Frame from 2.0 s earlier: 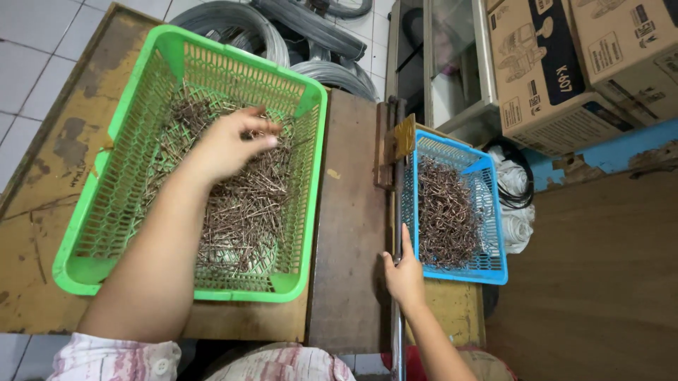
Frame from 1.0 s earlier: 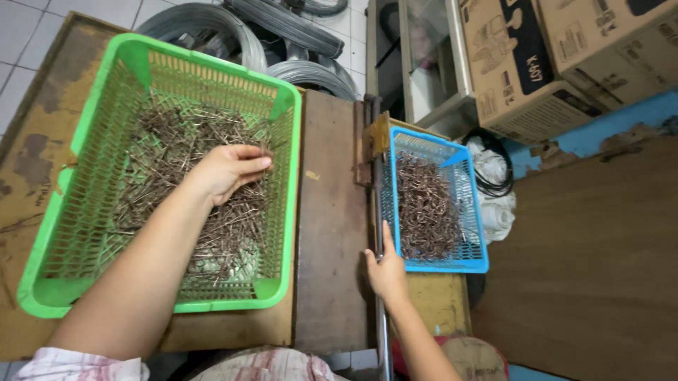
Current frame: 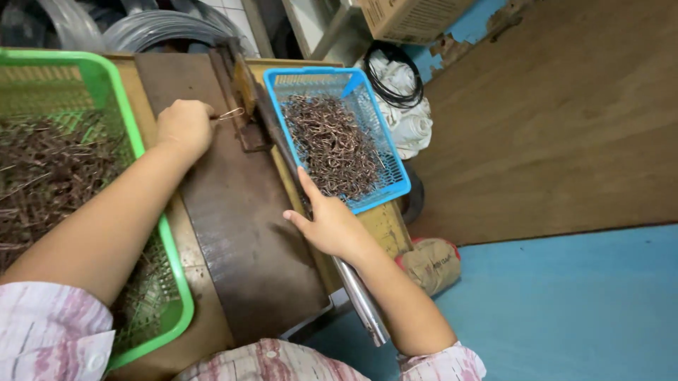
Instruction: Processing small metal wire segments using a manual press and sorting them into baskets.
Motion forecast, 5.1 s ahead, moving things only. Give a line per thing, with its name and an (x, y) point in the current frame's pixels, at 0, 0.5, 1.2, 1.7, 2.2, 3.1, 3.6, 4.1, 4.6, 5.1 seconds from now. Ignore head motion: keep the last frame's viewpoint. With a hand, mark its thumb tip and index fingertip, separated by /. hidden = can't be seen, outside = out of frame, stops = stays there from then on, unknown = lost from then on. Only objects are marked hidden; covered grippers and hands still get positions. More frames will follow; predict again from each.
long metal press lever: (300, 182) (292, 185) (286, 185) (284, 187) (288, 192) stops
short copper wire segment: (228, 114) (235, 111) (248, 109) (249, 107) (241, 109) (241, 109) hidden hidden hidden hidden
left hand: (215, 122)/(216, 118) (222, 112)/(227, 109) (233, 111)/(235, 108) (232, 111)/(235, 108) (214, 83)/(200, 66) (333, 186)/(332, 157) (331, 186)/(331, 157) (329, 187)/(333, 159) (325, 189)/(328, 161) (299, 162)/(294, 147)
right hand: (286, 217)/(298, 169) (280, 222)/(292, 175) (283, 220)/(290, 176) (282, 220)/(290, 177) (286, 220)/(297, 185) (282, 220)/(297, 214) (286, 218)/(297, 218) (289, 217)/(296, 221) (287, 219)/(295, 222) (286, 220)/(295, 204)

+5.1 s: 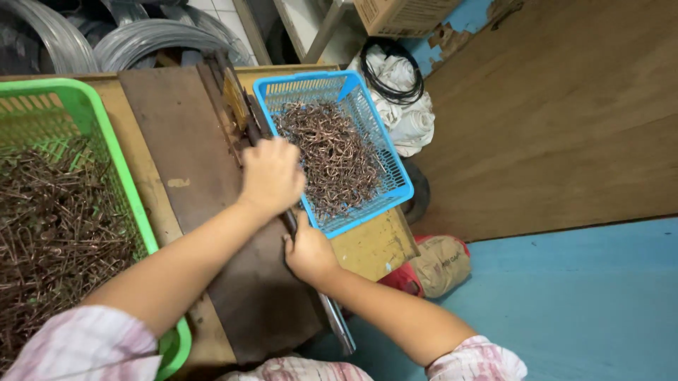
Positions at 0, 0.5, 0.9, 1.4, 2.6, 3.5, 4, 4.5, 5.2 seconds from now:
long metal press lever: (286, 213) (281, 202) (281, 201) (295, 196) (285, 206) (283, 203) (286, 208) (295, 197) (295, 196)
short copper wire segment: hidden hidden hidden (238, 140) (261, 157) hidden hidden hidden hidden
left hand: (297, 175)/(292, 160) (224, 133)/(217, 129) (220, 130)/(216, 127) (225, 146)/(224, 139) (250, 170)/(244, 163) (250, 257)/(183, 135) (113, 224)/(72, 200) (144, 219)/(69, 174) (106, 219)/(97, 203)
right hand: (287, 237)/(296, 219) (285, 238)/(287, 196) (286, 240)/(286, 196) (297, 232)/(294, 178) (291, 242)/(292, 200) (291, 242)/(292, 199) (291, 241)/(294, 195) (301, 229)/(302, 186) (298, 225)/(304, 186)

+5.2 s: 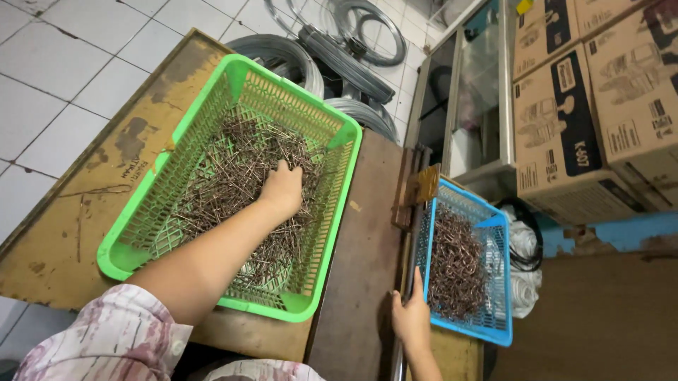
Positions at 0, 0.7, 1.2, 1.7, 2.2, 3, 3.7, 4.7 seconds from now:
long metal press lever: (409, 270) (410, 270) (410, 271) (410, 270) (410, 271) (411, 272) (423, 277) (426, 270)
short copper wire segment: hidden hidden (308, 166) (307, 152) (297, 145) (323, 171) (383, 192) (394, 196)
left hand: (292, 197)/(295, 185) (290, 190)/(292, 179) (312, 166)/(309, 171) (308, 148)/(317, 150) (296, 141)/(306, 145) (311, 173)/(317, 163) (362, 191)/(365, 193) (384, 195)/(389, 193)
right hand: (397, 293)/(419, 267) (397, 293)/(417, 268) (397, 293)/(418, 268) (396, 293)/(417, 269) (395, 294)/(416, 270) (393, 295)/(417, 269) (406, 301)/(425, 265) (412, 298)/(429, 262)

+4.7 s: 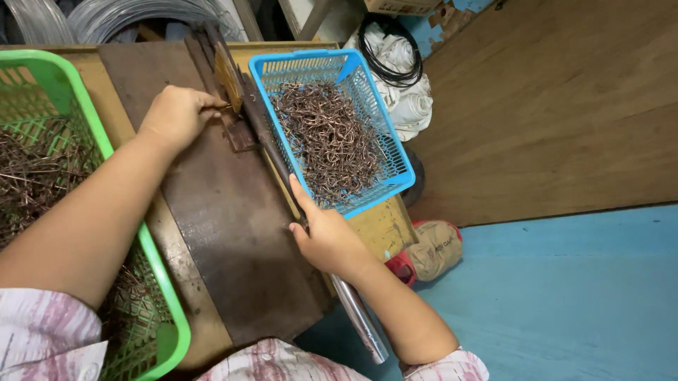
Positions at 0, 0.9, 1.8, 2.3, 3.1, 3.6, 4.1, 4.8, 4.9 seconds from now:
long metal press lever: (291, 188) (284, 189) (292, 198) (293, 199) (289, 197) (288, 197) (284, 194) (278, 193) (277, 194)
left hand: (216, 113)/(221, 106) (223, 110)/(228, 105) (343, 186)/(336, 147) (338, 195)/(334, 160) (337, 195)/(337, 161) (337, 197)/(337, 161) (218, 118)/(189, 88) (216, 123)/(203, 98) (213, 109)/(206, 105)
right hand: (293, 230)/(291, 177) (287, 231)/(284, 182) (281, 227)/(300, 216) (287, 223)/(298, 227) (294, 223)/(304, 231) (292, 222)/(301, 228) (287, 225)/(295, 185) (281, 229)/(282, 184) (282, 229)/(282, 184)

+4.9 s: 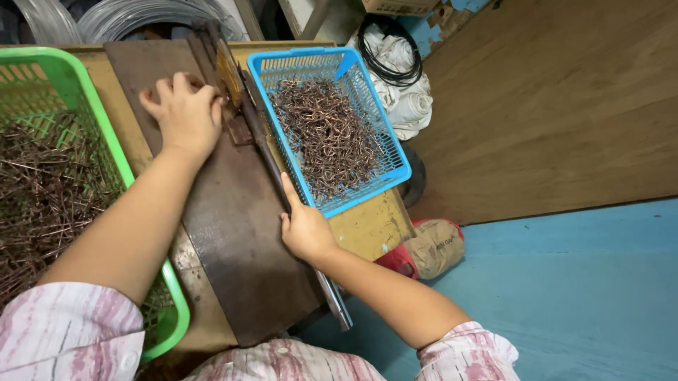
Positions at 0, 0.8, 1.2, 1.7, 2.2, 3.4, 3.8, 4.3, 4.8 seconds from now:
long metal press lever: (279, 184) (278, 184) (288, 171) (294, 179) (287, 186) (284, 184) (284, 184) (292, 176) (297, 172)
short copper wire segment: hidden hidden (230, 111) (234, 120) (269, 128) hidden hidden hidden hidden
left hand: (217, 103)/(211, 99) (216, 102)/(212, 101) (217, 116)/(214, 110) (217, 144)/(216, 142) (249, 149)/(245, 141) (237, 211)/(165, 99) (203, 213)/(124, 133) (149, 206)/(59, 158) (148, 220)/(76, 170)
right hand: (283, 217)/(284, 174) (281, 224)/(282, 176) (288, 213)/(289, 152) (293, 220)/(300, 167) (289, 221)/(294, 179) (284, 215)/(293, 177) (285, 216)/(294, 176) (292, 206)/(299, 169) (296, 203)/(303, 164)

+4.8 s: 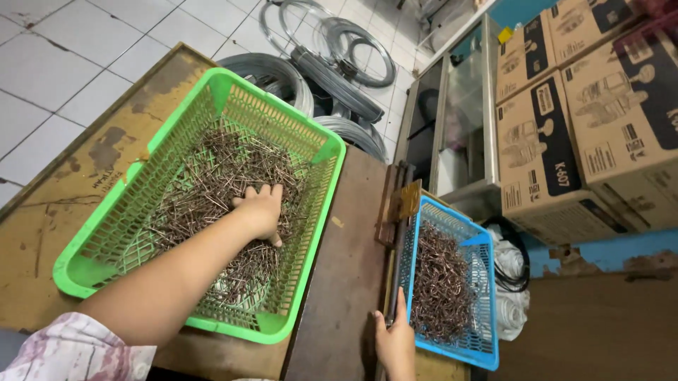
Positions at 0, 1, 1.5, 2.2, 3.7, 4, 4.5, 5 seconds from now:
short copper wire segment: hidden hidden (277, 160) (281, 170) (274, 176) (280, 177) (301, 193) (367, 209)
left hand: (285, 247)/(277, 191) (266, 205)/(283, 199) (280, 174)/(282, 167) (283, 161)/(290, 174) (268, 183)/(281, 168) (275, 181)/(285, 169) (295, 199)/(297, 189) (346, 207)/(356, 206)
right hand: (378, 314)/(402, 288) (379, 313)/(401, 288) (376, 312)/(398, 288) (376, 312)/(398, 287) (374, 313)/(397, 289) (375, 314)/(397, 290) (372, 318)/(399, 286) (394, 319)/(415, 282)

